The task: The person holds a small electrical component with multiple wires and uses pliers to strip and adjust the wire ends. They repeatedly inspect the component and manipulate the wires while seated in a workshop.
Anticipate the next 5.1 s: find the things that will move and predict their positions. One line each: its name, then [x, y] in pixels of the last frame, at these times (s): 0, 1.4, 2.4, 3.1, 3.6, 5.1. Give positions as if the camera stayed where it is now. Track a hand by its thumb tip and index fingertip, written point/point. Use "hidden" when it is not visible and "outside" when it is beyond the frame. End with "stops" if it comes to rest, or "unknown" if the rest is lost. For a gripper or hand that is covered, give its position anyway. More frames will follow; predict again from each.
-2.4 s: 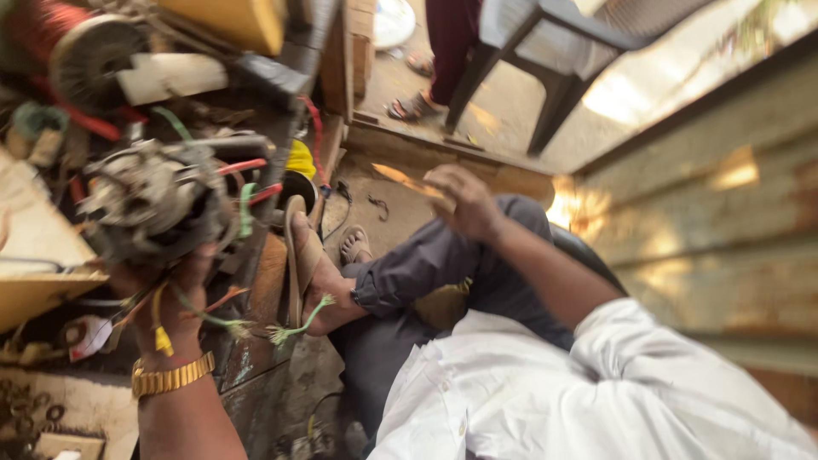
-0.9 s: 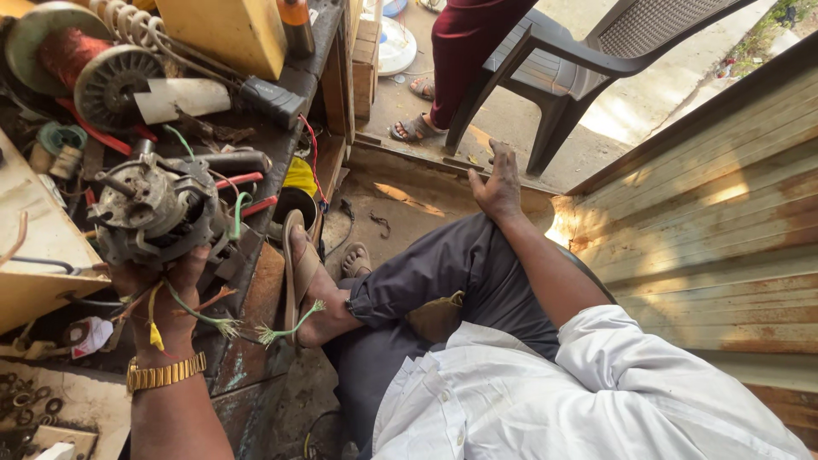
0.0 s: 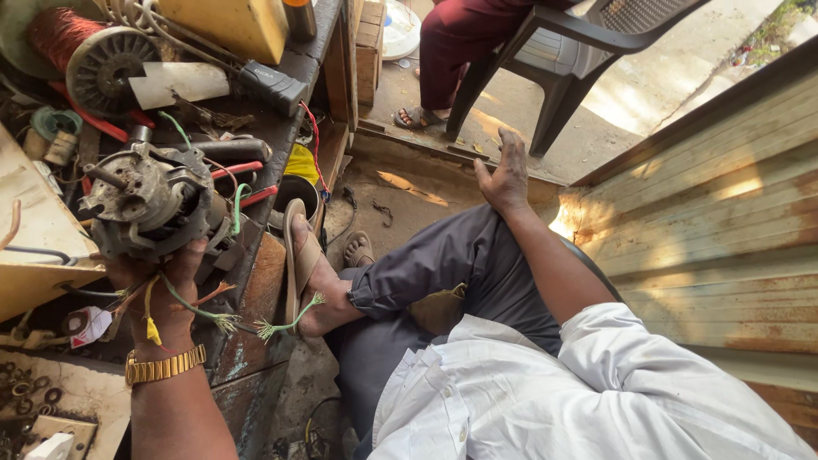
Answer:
small electric motor with wires: [151, 201] [128, 209] [119, 225] [125, 217] [124, 219] [132, 206]
left hand: [202, 242]/[127, 203] [182, 246]/[98, 207] [166, 262]/[85, 237] [174, 255]/[93, 224] [175, 257]/[95, 228] [188, 246]/[103, 207]
right hand: [474, 156]/[500, 118] [462, 145]/[480, 103] [459, 151]/[480, 114] [459, 150]/[481, 112] [460, 150]/[484, 110] [445, 165]/[456, 117]

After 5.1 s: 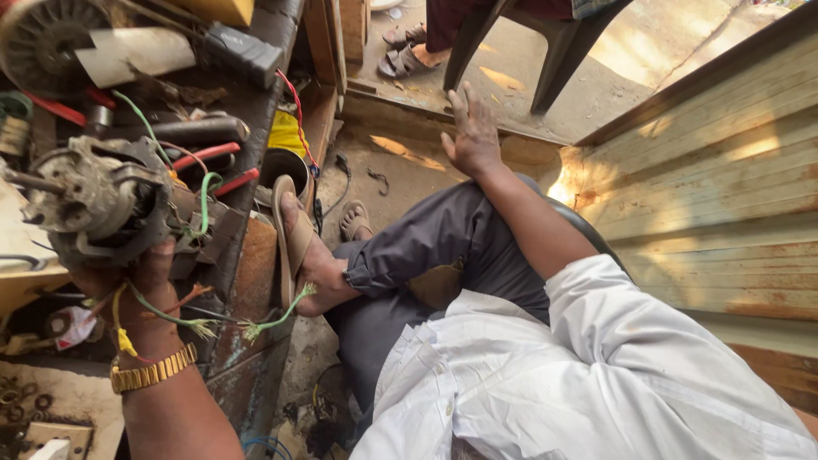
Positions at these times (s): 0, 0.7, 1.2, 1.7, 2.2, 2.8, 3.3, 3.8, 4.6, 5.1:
small electric motor with wires: [100, 202] [115, 196] [112, 193] [112, 194] [110, 194] [109, 194] [156, 199] [164, 181] [138, 170] [137, 178]
left hand: [167, 242]/[69, 204] [175, 237]/[85, 204] [178, 234]/[94, 200] [178, 234]/[96, 197] [177, 234]/[106, 203] [175, 235]/[97, 201] [220, 219]/[143, 188] [212, 203]/[132, 176] [197, 210]/[102, 174] [84, 208]/[128, 168]
right hand: [439, 133]/[450, 80] [436, 137]/[446, 87] [437, 134]/[447, 84] [436, 134]/[447, 85] [437, 133]/[449, 85] [434, 132]/[447, 83] [402, 121]/[409, 83] [164, 205]/[155, 108] [163, 221]/[145, 125] [157, 240]/[125, 122]

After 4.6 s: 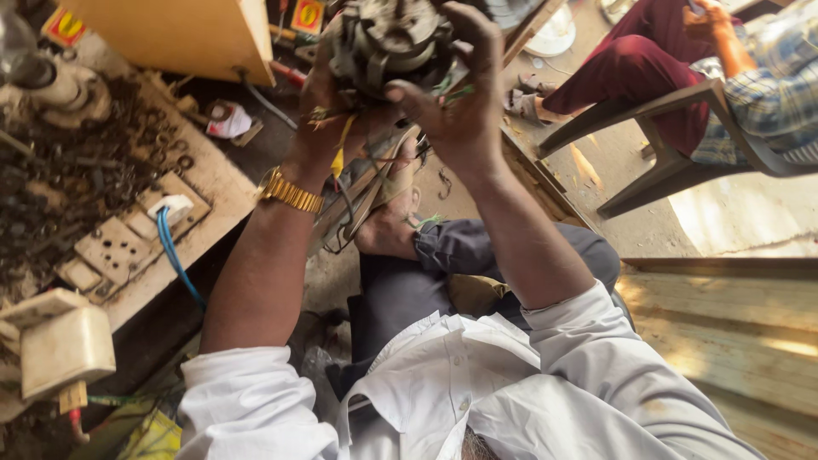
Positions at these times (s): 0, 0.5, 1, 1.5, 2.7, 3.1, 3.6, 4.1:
small electric motor with wires: [394, 45] [367, 50] [344, 47] [340, 48] [357, 48] [357, 50] [387, 40] [336, 41]
left hand: [393, 105]/[350, 29] [293, 45]/[336, 39] [276, 54]/[331, 49] [265, 42]/[318, 32] [288, 49]/[337, 49] [295, 58]/[341, 60] [315, 37]/[353, 40] [303, 70]/[346, 73]
right hand: [385, 95]/[449, 15] [374, 106]/[445, 2] [365, 100]/[427, 7] [360, 101]/[422, 9] [371, 105]/[449, 10] [370, 103]/[451, 11] [388, 92]/[471, 7] [368, 102]/[459, 2]

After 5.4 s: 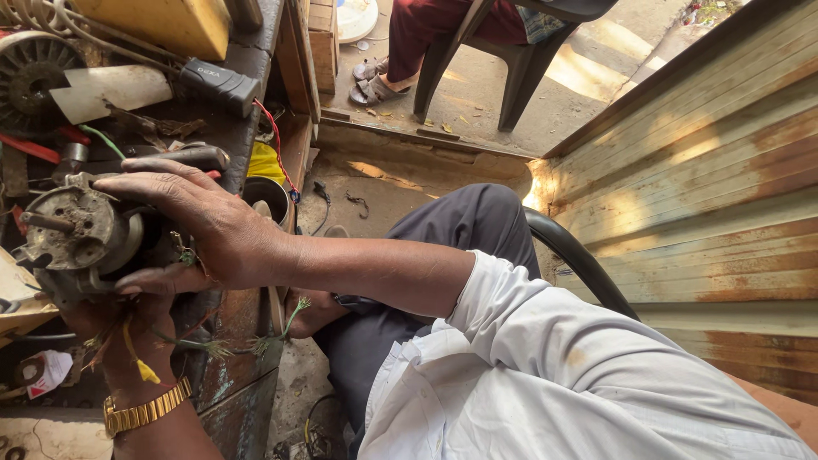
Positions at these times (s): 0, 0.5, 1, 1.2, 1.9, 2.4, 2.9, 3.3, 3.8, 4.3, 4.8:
small electric motor with wires: [84, 238] [88, 240] [120, 292] [364, 314] [550, 305] [479, 254] [469, 241] [475, 235] [485, 217] [474, 215] [513, 218]
left hand: [28, 275]/[87, 228] [62, 266]/[113, 234] [116, 283]/[151, 236] [326, 334]/[340, 254] [510, 316]/[440, 231] [464, 251]/[441, 200] [485, 291]/[426, 222] [491, 280]/[438, 214] [495, 261]/[444, 198] [491, 255]/[443, 200] [519, 267]/[481, 199]
right hand: [137, 291]/[110, 185] [136, 291]/[109, 190] [240, 345]/[182, 216] [410, 367]/[422, 264] [556, 359]/[601, 274] [501, 307]/[537, 224] [478, 292]/[506, 212] [482, 280]/[511, 206] [491, 262]/[523, 192] [478, 262]/[509, 193] [515, 263]/[558, 202]

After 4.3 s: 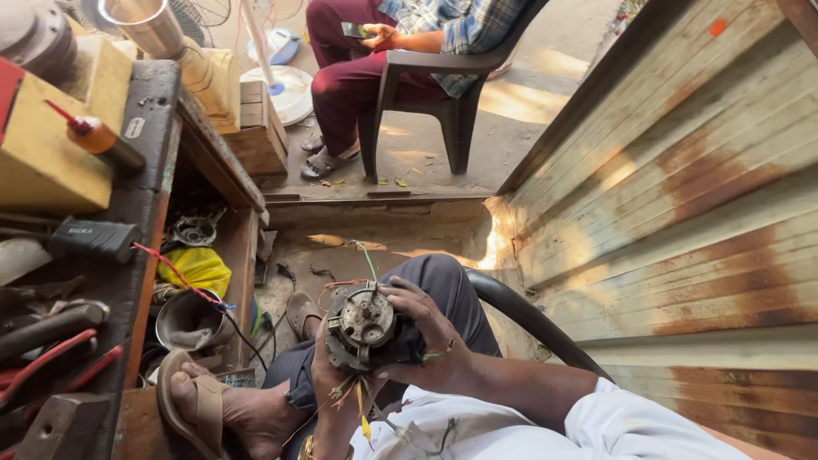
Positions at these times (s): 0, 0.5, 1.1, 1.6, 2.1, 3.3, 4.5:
small electric motor with wires: [368, 325] [410, 318] [397, 329] [418, 317] [433, 315] [389, 323] [393, 321]
left hand: [392, 366]/[343, 307] [426, 370]/[383, 298] [361, 324]/[371, 299] [436, 361]/[395, 290] [452, 358]/[406, 287] [409, 363]/[363, 307] [414, 367]/[369, 304]
right hand: [381, 375]/[392, 300] [418, 369]/[444, 300] [419, 396]/[436, 304] [549, 404]/[558, 304] [539, 304]/[604, 218] [401, 376]/[414, 288] [403, 373]/[422, 284]

